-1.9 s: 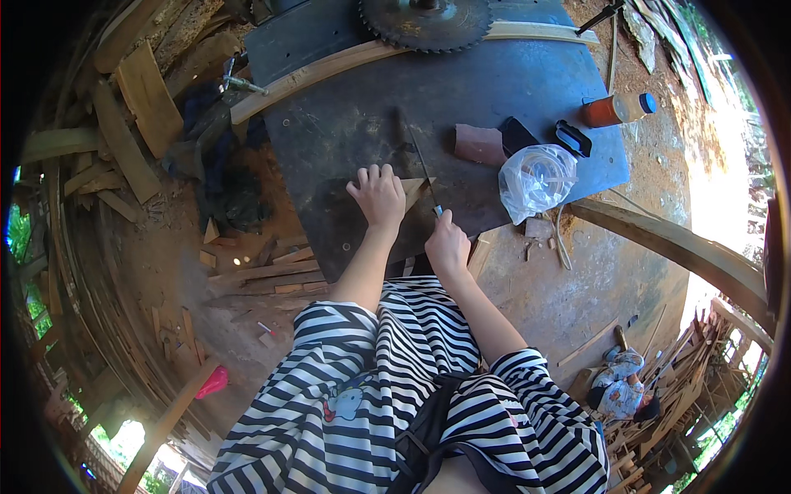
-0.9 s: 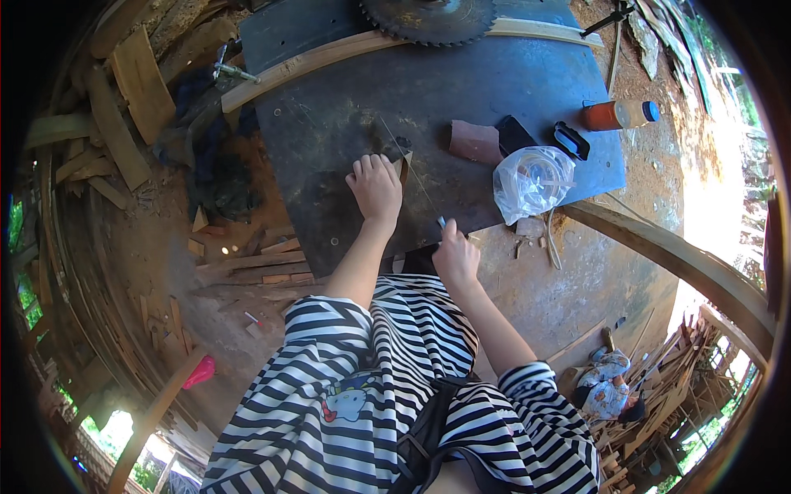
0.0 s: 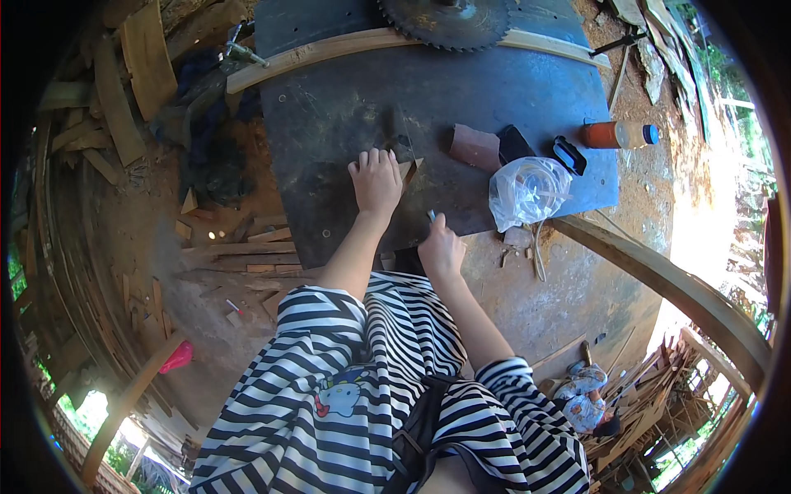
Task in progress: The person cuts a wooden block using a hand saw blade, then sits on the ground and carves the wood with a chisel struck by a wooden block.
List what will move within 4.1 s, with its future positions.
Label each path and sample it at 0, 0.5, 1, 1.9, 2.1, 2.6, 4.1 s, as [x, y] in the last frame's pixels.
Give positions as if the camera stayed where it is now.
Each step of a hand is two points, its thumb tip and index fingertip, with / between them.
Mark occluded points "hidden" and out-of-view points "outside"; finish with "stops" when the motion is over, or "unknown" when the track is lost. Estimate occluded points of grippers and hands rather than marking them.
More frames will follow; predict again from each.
wedge-shaped wooden block: [402, 172] [401, 176] [392, 164] [374, 186] [372, 190] [368, 191] [365, 172]
hand saw blade: [413, 168] [426, 202] [463, 169] [440, 170] [413, 183] [390, 199] [397, 190]
left hand: [392, 155]/[386, 163] [392, 156]/[387, 163] [386, 151]/[374, 152] [378, 207]/[377, 177] [376, 203]/[371, 172] [361, 176]/[356, 176] [356, 166]/[353, 162]
right hand: [434, 237]/[439, 232] [438, 258]/[443, 254] [463, 239]/[463, 240] [443, 237]/[446, 242] [427, 245]/[433, 249] [417, 254]/[425, 257] [423, 255]/[428, 255]

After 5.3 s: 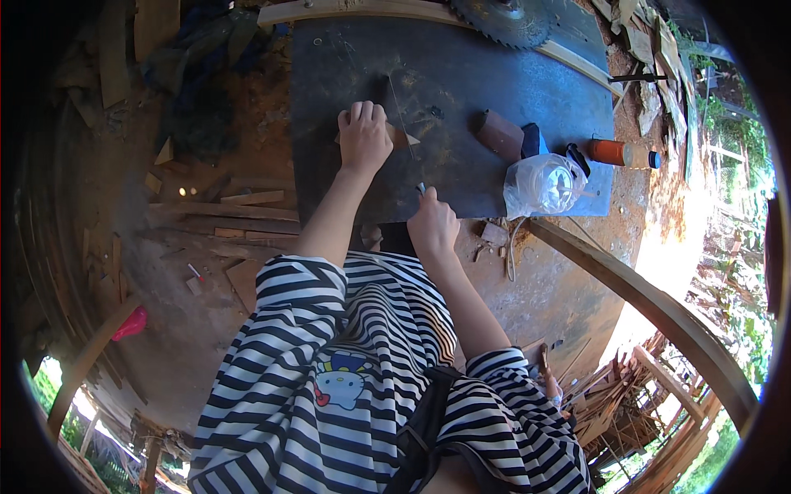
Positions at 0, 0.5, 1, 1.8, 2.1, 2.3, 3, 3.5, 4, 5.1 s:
wedge-shaped wooden block: [391, 135] [384, 130] [378, 120] [374, 115] [376, 116] [372, 117] [375, 119] [372, 119] [370, 109] [355, 105]
hand saw blade: [407, 136] [413, 169] [414, 175] [399, 126] [388, 110] [404, 136] [385, 105] [400, 135] [399, 126] [401, 136]
left hand: [377, 122]/[379, 118] [372, 118]/[374, 113] [366, 105]/[369, 105] [354, 96]/[346, 102] [357, 96]/[348, 103] [355, 97]/[346, 104] [359, 97]/[352, 104] [359, 97]/[350, 104] [354, 90]/[345, 98] [344, 81]/[334, 88]
right hand: [420, 207]/[427, 207] [428, 235]/[431, 235] [434, 248]/[439, 249] [428, 186]/[435, 186] [426, 176]/[433, 175] [435, 193]/[442, 190] [423, 178]/[427, 173] [430, 194]/[435, 191] [432, 195]/[436, 189] [436, 202]/[440, 192]

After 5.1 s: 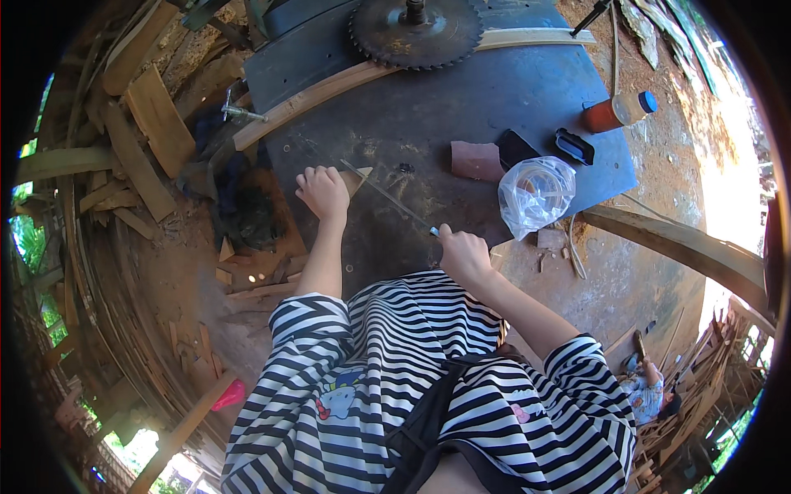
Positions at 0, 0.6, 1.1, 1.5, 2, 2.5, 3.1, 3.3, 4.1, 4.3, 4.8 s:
wedge-shaped wooden block: [349, 182] [355, 178] [363, 176] [360, 173] [366, 191] [371, 198] [390, 192] [390, 191] [389, 194] [391, 191] [386, 203]
hand saw blade: [391, 199] [365, 172] [366, 161] [374, 169] [374, 170] [386, 175] [417, 182] [415, 184] [418, 191] [411, 173] [460, 179]
left hand: [328, 167]/[327, 173] [335, 164]/[334, 171] [342, 163]/[342, 170] [338, 160]/[337, 167] [359, 183]/[348, 180] [376, 204]/[355, 190] [393, 202]/[384, 189] [393, 203]/[384, 190] [391, 204]/[383, 190] [392, 200]/[384, 185] [385, 209]/[374, 199]
right hand: [443, 248]/[445, 237] [420, 227]/[421, 218] [415, 217]/[419, 208] [424, 219]/[427, 210] [424, 211]/[431, 208] [433, 215]/[440, 211] [453, 225]/[460, 223] [452, 227]/[458, 226] [449, 235]/[453, 236] [442, 223]/[446, 223] [473, 232]/[479, 237]

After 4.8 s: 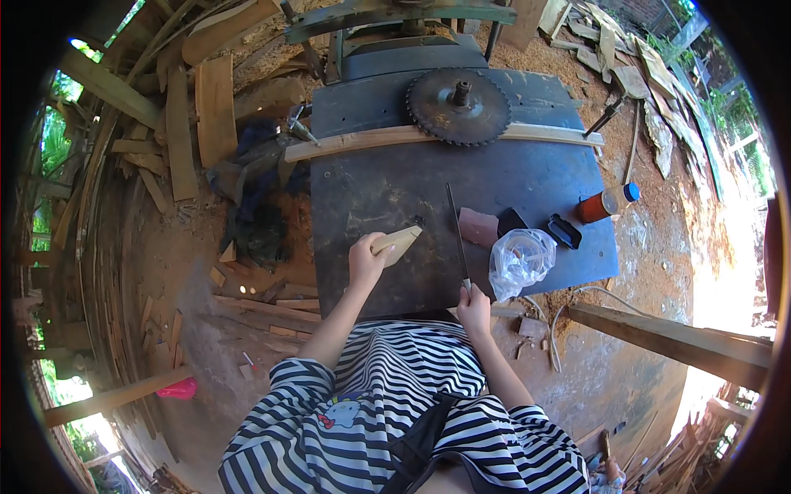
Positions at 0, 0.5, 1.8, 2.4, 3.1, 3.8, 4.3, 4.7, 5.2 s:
wedge-shaped wooden block: [394, 243] [399, 249] [406, 259] [407, 258] [401, 264] [423, 274] [438, 314] [436, 318] [436, 325]
hand saw blade: [460, 240] [425, 233] [423, 251] [422, 246] [444, 227] [437, 238] stops
left hand: [392, 248]/[385, 237] [400, 259]/[399, 245] [410, 269]/[394, 243] [408, 268]/[395, 242] [411, 267]/[389, 244] [417, 286]/[416, 260] [425, 315]/[443, 293] [428, 333]/[444, 310] [424, 336]/[444, 317]
right hand: [461, 288]/[465, 294] [447, 282]/[453, 285] [437, 288]/[445, 291] [435, 285]/[442, 288] [452, 262]/[461, 264] [438, 271]/[443, 258] [452, 342]/[455, 314] [492, 369]/[491, 303] [519, 349]/[478, 318]

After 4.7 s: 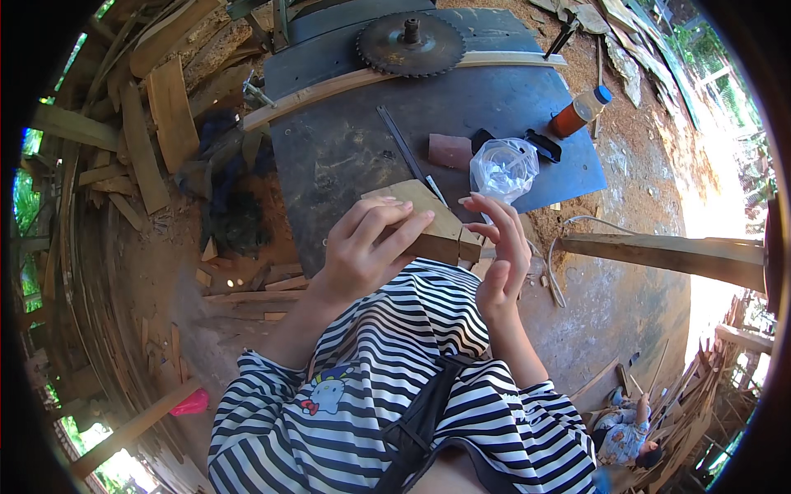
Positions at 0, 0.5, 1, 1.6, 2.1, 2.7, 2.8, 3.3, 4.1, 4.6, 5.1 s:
wedge-shaped wooden block: [418, 222] [419, 226] [415, 227] [405, 237] [408, 259] [358, 214] [357, 210] [356, 205] [338, 219] stops
hand saw blade: [407, 149] [407, 149] [407, 149] [407, 149] [407, 149] [407, 149] [407, 149] [397, 151] [398, 143] [395, 171] [377, 176]
small folded reddish sandpaper: hidden hidden hidden [425, 200] [425, 200] [425, 200] [425, 200] [408, 206] [403, 208] [420, 228] [405, 236]
left hand: [415, 252]/[426, 214] [411, 256]/[428, 221] [414, 252]/[436, 233] [415, 256]/[430, 241] [403, 273]/[418, 248] [368, 223]/[353, 212] [366, 214]/[352, 208] [365, 209]/[352, 207] [385, 199]/[378, 188] [405, 206]/[406, 217] [386, 212]/[394, 215]
right hand: [497, 263]/[478, 197] [522, 239]/[467, 223] [496, 253]/[466, 238] [466, 241]/[467, 265] [474, 244]/[459, 275] [454, 192]/[455, 198] [450, 189]/[449, 190] [420, 198]/[430, 196] [414, 203]/[418, 200] [414, 226]/[415, 222] [403, 233]/[407, 220]

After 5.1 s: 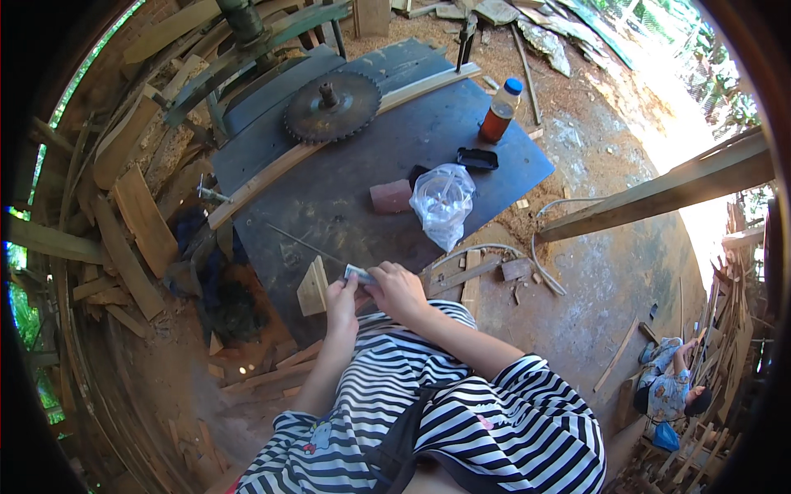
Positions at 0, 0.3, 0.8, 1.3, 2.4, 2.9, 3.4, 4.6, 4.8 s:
right hand: [370, 287]/[371, 274] [376, 284]/[380, 277] [382, 278]/[386, 277] [375, 269]/[375, 274] [374, 281]/[379, 277] [369, 287]/[377, 278] [379, 283]/[382, 281] [368, 283]/[371, 278] [367, 289]/[369, 283]

